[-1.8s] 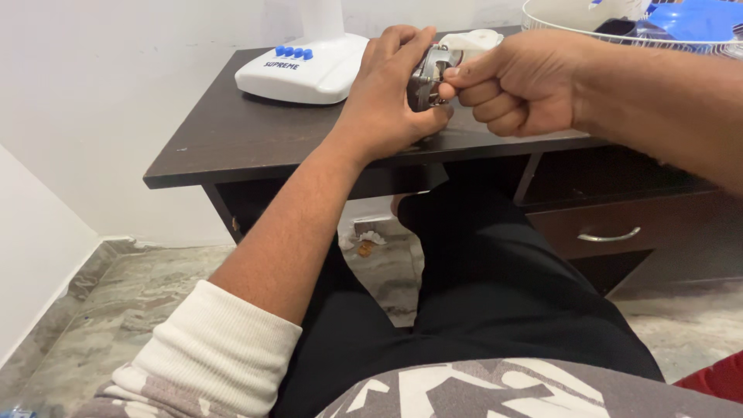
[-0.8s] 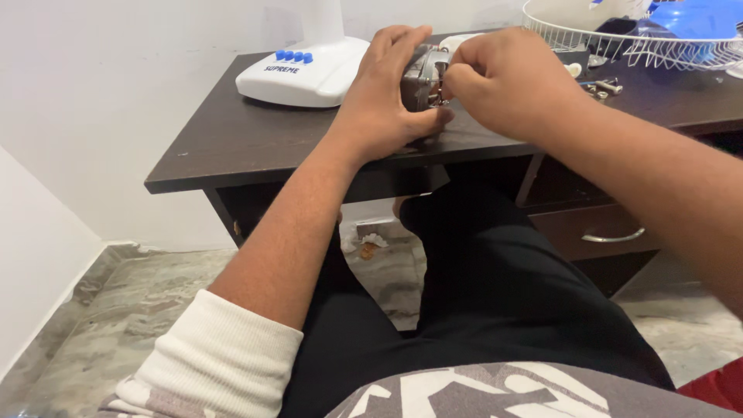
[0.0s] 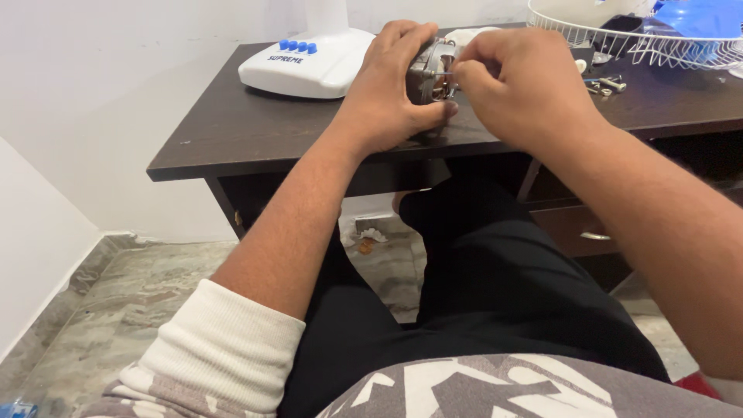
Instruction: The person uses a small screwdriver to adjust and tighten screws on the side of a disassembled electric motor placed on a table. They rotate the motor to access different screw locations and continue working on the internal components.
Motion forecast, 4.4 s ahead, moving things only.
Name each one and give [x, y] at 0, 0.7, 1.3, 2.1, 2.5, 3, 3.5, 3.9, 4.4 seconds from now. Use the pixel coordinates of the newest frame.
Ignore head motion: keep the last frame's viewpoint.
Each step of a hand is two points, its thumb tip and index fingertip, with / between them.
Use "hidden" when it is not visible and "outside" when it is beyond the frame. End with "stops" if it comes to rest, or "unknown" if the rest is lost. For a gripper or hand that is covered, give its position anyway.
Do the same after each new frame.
small thin blue screwdriver: [446, 73] [446, 74] [468, 72] [460, 73] [463, 74] [453, 74] [463, 73] [455, 77] [463, 74]
right hand: [463, 70]/[465, 73] [466, 68]/[462, 89] [477, 73]/[470, 81] [471, 59]/[466, 88] [468, 74]/[469, 83] [463, 68]/[460, 91] [473, 56]/[464, 87] [466, 75]/[461, 90] [473, 56]/[461, 90]

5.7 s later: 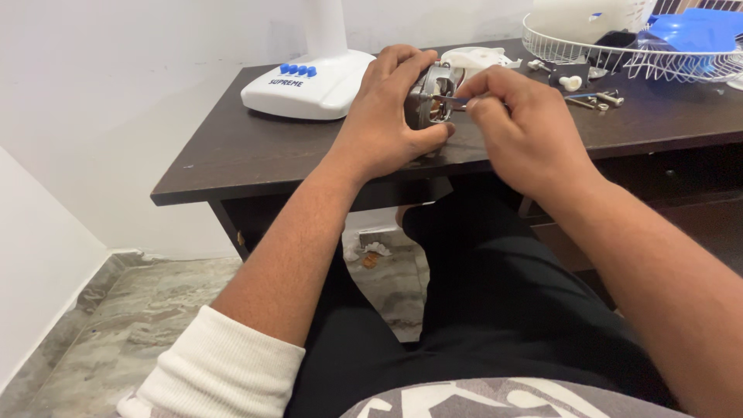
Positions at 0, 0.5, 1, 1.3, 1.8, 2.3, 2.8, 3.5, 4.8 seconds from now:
grey metal electric motor: [430, 96] [430, 97] [430, 96] [427, 93] [422, 83] [422, 98] stops
small thin blue screwdriver: [460, 101] [453, 98] [451, 98] [451, 95] [456, 75] [464, 77] [474, 75] [473, 80] [467, 81]
left hand: [444, 134]/[433, 55] [444, 137]/[434, 57] [444, 137]/[432, 54] [449, 134]/[401, 23] [458, 118]/[379, 34] [424, 86]/[399, 49] [422, 89]/[408, 55] [420, 87]/[407, 52] [427, 94]/[406, 52]
right hand: [476, 99]/[466, 104] [464, 98]/[463, 113] [464, 94]/[457, 115] [467, 89]/[466, 113] [466, 66]/[472, 87] [482, 68]/[472, 87] [478, 79]/[472, 77] [471, 81]/[465, 81] [474, 83]/[470, 85]

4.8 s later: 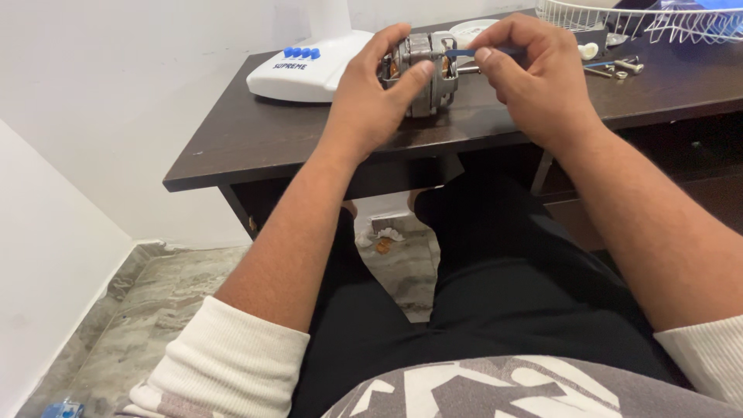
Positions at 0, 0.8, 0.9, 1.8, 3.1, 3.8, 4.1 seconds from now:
left hand: [430, 68]/[408, 26] [446, 88]/[402, 26] stops
right hand: [479, 54]/[475, 56] [493, 45]/[478, 71] [493, 46]/[478, 69] [481, 62]/[479, 58] [483, 40]/[477, 55] [481, 34]/[474, 70] [469, 48]/[476, 57]

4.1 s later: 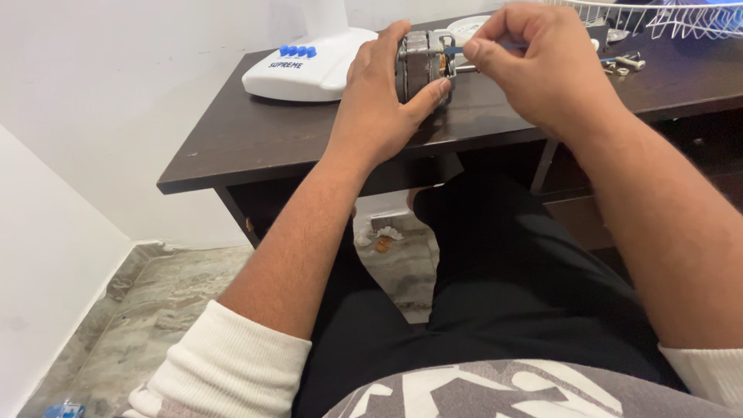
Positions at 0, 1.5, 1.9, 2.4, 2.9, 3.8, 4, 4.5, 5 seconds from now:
left hand: [444, 89]/[404, 26] [438, 92]/[404, 25] [437, 91]/[401, 24] [439, 91]/[404, 25] [439, 91]/[404, 24] [444, 92]/[406, 25] [427, 112]/[398, 31] [348, 299]/[350, 285] [333, 308]/[345, 304]
right hand: [469, 47]/[476, 55] [443, 42]/[451, 62] [447, 42]/[456, 59] [444, 47]/[451, 54] [448, 40]/[454, 56] [460, 55]/[457, 50] [451, 45]/[451, 56] [455, 47]/[460, 52] [453, 54]/[457, 55]

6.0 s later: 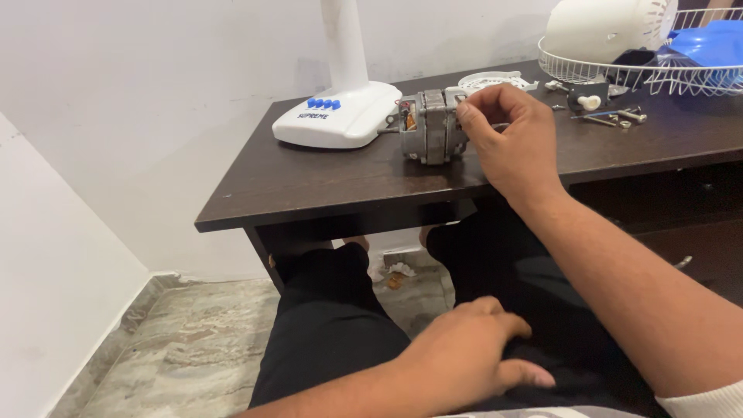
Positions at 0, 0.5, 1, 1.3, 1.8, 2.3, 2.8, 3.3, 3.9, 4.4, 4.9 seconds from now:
left hand: [548, 388]/[517, 339] [516, 406]/[523, 408] [431, 124]/[397, 77] [448, 127]/[412, 66] [449, 133]/[420, 85] [449, 136]/[421, 88] [450, 139]/[424, 92] stops

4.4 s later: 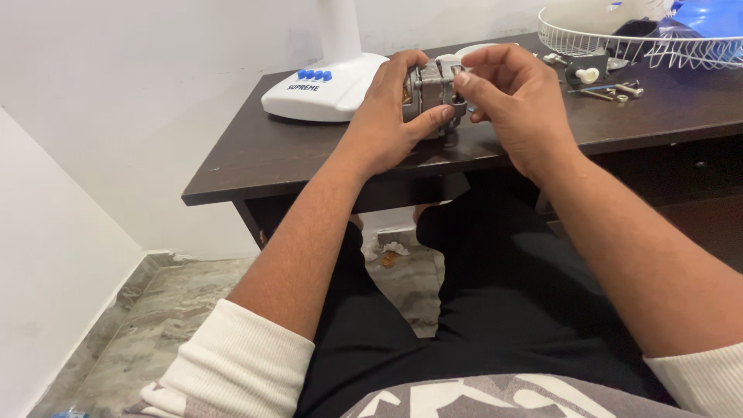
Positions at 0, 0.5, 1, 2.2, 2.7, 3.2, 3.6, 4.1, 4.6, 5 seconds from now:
right hand: [463, 79]/[463, 71] [462, 75]/[462, 84] [460, 74]/[460, 86] [460, 83]/[462, 84] [461, 83]/[465, 85] [463, 79]/[467, 85] [458, 84]/[466, 90] [459, 80]/[463, 99] [457, 80]/[464, 93] [455, 68]/[462, 91]

